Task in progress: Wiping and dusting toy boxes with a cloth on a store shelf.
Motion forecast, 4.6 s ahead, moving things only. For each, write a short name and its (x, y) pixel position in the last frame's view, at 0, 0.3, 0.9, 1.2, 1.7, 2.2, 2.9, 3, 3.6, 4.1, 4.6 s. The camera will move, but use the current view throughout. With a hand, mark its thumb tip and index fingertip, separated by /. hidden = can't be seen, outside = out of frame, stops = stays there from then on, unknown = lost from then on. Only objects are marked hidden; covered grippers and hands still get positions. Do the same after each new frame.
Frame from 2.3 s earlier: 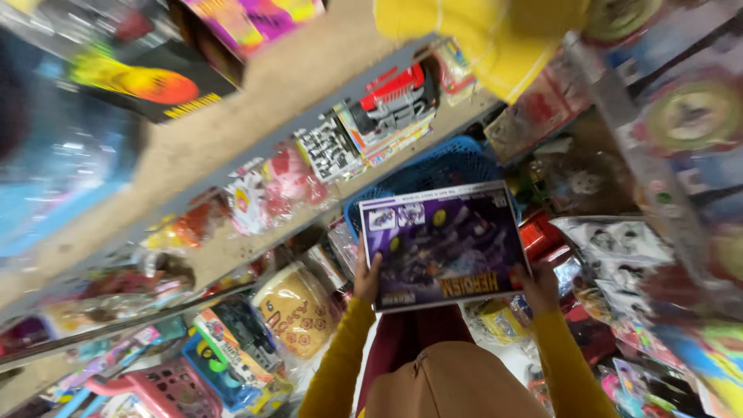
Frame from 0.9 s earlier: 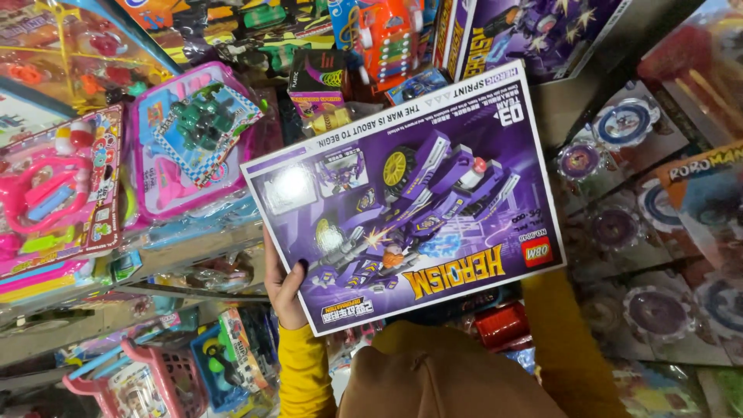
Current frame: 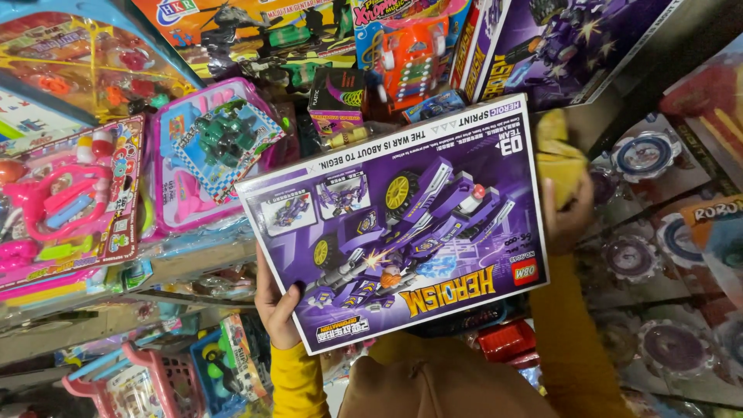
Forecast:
purple Heroism race car toy box: (399, 225) (394, 238) (437, 295) (431, 293) (423, 283) (411, 261) (419, 285) (401, 262) (413, 272) (422, 284) (415, 286)
yellow cloth: (558, 159) (562, 214) (591, 197) (596, 244) (578, 240) (560, 218) (571, 188) (550, 216) (559, 207) (571, 189) (566, 198)
left hand: (297, 287)/(262, 241) (290, 295)/(260, 249) (316, 349)/(292, 263) (306, 344)/(283, 267) (300, 339)/(277, 266) (298, 325)/(268, 258) (301, 338)/(278, 265) (290, 330)/(262, 262) (298, 338)/(276, 270) (307, 343)/(281, 274) (299, 345)/(273, 278)
right hand: (565, 186)/(573, 168) (556, 250)/(559, 232) (565, 249)/(576, 212) (569, 283)/(581, 255) (558, 280)/(578, 238) (546, 260)/(554, 221) (553, 233)/(554, 199) (538, 253)/(537, 223) (545, 248)/(541, 213) stops

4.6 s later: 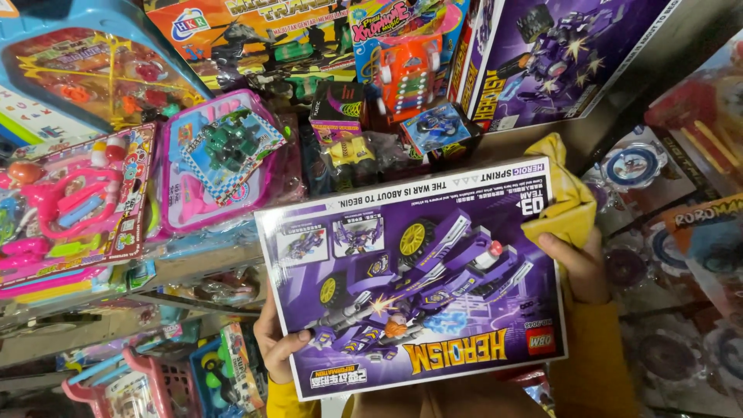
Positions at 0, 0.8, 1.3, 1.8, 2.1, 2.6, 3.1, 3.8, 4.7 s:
purple Heroism race car toy box: (417, 281) (409, 272) (422, 288) (428, 283) (418, 282) (427, 295) (436, 295) (391, 223) (457, 255)
yellow cloth: (565, 201) (560, 225) (580, 216) (594, 217) (574, 235) (594, 218) (609, 212) (580, 219) (611, 105)
left hand: (304, 336)/(279, 272) (297, 337)/(276, 272) (305, 344)/(284, 275) (310, 341)/(287, 270) (308, 342)/(281, 274) (303, 348)/(287, 276) (311, 350)/(289, 275) (300, 331)/(259, 278) (350, 348)/(338, 260)
right hand: (541, 241)/(541, 207) (545, 261)/(542, 232) (552, 262)/(561, 223) (559, 263)/(575, 221) (555, 274)/(564, 239) (565, 260)/(569, 234) (576, 260)/(588, 224) (552, 254)/(563, 217) (590, 147)/(613, 92)

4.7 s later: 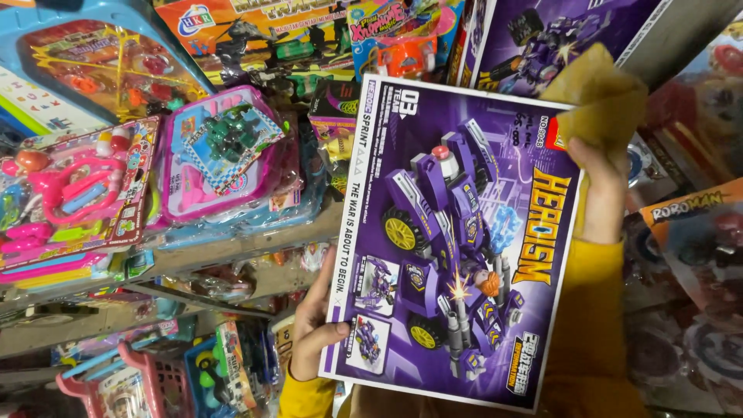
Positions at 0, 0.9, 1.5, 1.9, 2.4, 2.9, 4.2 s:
purple Heroism race car toy box: (452, 244) (455, 245) (427, 227) (426, 227) (419, 226) (443, 241) (436, 237)
yellow cloth: (598, 104) (588, 132) (545, 194) (546, 209) (537, 211) (574, 175) (564, 215)
left hand: (346, 330)/(338, 248) (352, 338)/(346, 258) (340, 326)/(328, 253) (334, 325)/(328, 252) (336, 328)/(321, 253) (343, 340)/(332, 259) (345, 342)/(332, 260)
right hand: (578, 143)/(600, 93) (554, 178)/(561, 146) (527, 217)/(531, 175) (521, 232)/(528, 191) (518, 238)/(517, 200) (543, 198)/(544, 159) (539, 243)/(546, 202)

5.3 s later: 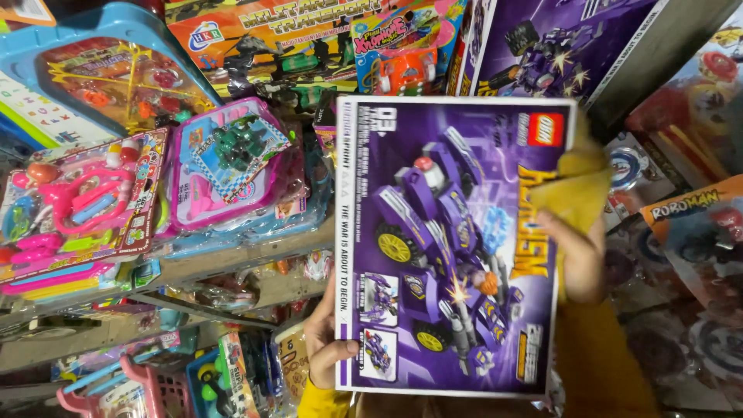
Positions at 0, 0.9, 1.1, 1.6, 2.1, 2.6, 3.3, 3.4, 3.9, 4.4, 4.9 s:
purple Heroism race car toy box: (449, 246) (417, 225) (411, 222) (430, 229) (437, 229) (438, 240) (424, 232) (449, 254) (445, 259) (439, 244) (422, 242)
yellow cloth: (577, 183) (534, 254) (533, 284) (550, 265) (561, 250) (559, 251) (547, 276) (579, 237) (579, 227) (573, 225) (541, 221)
left hand: (354, 351)/(344, 270) (339, 334)/(319, 262) (336, 331)/(318, 263) (344, 337)/(330, 262) (349, 338)/(336, 263) (348, 344)/(336, 268) (338, 344)/(326, 268) (346, 358)/(341, 276) (342, 359)/(337, 280) (336, 352)/(331, 273) (329, 343)/(322, 266)
right hand: (551, 208)/(561, 168) (513, 280)/(511, 248) (510, 313)/(519, 270) (518, 295)/(536, 252) (528, 285)/(542, 242) (528, 284)/(538, 250) (519, 304)/(535, 260) (539, 270)/(554, 228) (542, 247)/(551, 209) (534, 254)/(552, 210) (519, 241)/(534, 191)

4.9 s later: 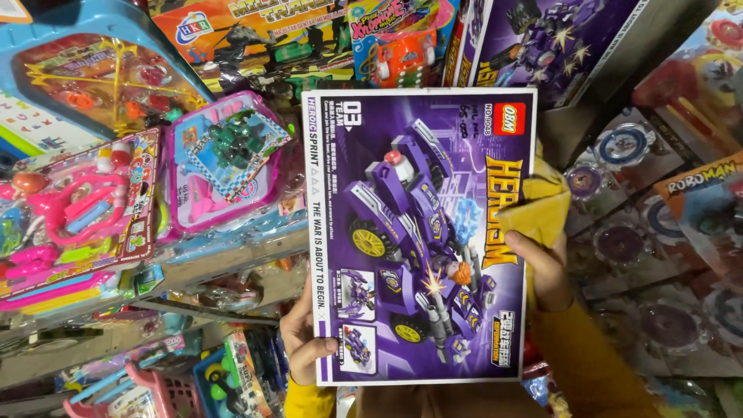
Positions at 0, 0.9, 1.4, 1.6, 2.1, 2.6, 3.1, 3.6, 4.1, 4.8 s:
purple Heroism race car toy box: (420, 236) (403, 214) (393, 193) (394, 197) (415, 269) (402, 254) (407, 256) (414, 256) (414, 245) (398, 235)
yellow cloth: (542, 209) (530, 268) (574, 251) (573, 230) (545, 133) (549, 201) (556, 211) (572, 220) (578, 234) (568, 249)
left hand: (331, 345)/(319, 266) (327, 331)/(310, 258) (358, 331)/(322, 269) (363, 335)/(327, 267) (218, 346)/(259, 293) (287, 345)/(279, 271) (294, 345)/(290, 274) (295, 344)/(292, 275) (300, 341)/(292, 280) (291, 337)/(285, 268)
right hand: (520, 230)/(534, 178) (508, 292)/(521, 241) (536, 286)/(548, 253) (550, 248)/(548, 219) (560, 172)/(540, 148) (542, 224)/(531, 196) (548, 237)/(539, 206) (555, 251)/(546, 218) (559, 264)/(552, 223) (556, 269)/(555, 219)

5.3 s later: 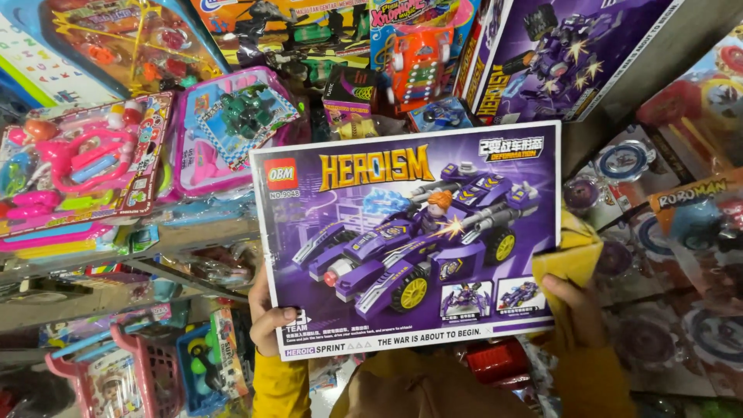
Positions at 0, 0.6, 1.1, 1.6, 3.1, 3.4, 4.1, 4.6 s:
purple Heroism race car toy box: (411, 239) (430, 251) (418, 238) (389, 219) (435, 243) (433, 248) (432, 245) (439, 245)
yellow cloth: (571, 255) (599, 220) (578, 219) (548, 237) (469, 214) (533, 160) (407, 259) (469, 193)
left hand: (286, 312)/(291, 244) (298, 314)/(301, 241) (291, 309)/(292, 238) (281, 305)/(284, 241) (323, 326)/(310, 244) (318, 334)/(305, 250) (321, 331)/(310, 246) (322, 330)/(311, 241)
right hand: (553, 273)/(562, 229) (562, 249)/(569, 215) (554, 244)/(558, 203) (534, 257)/(536, 215) (454, 244)/(441, 207) (502, 199)/(514, 147) (415, 290)/(376, 261) (438, 245)/(414, 208)

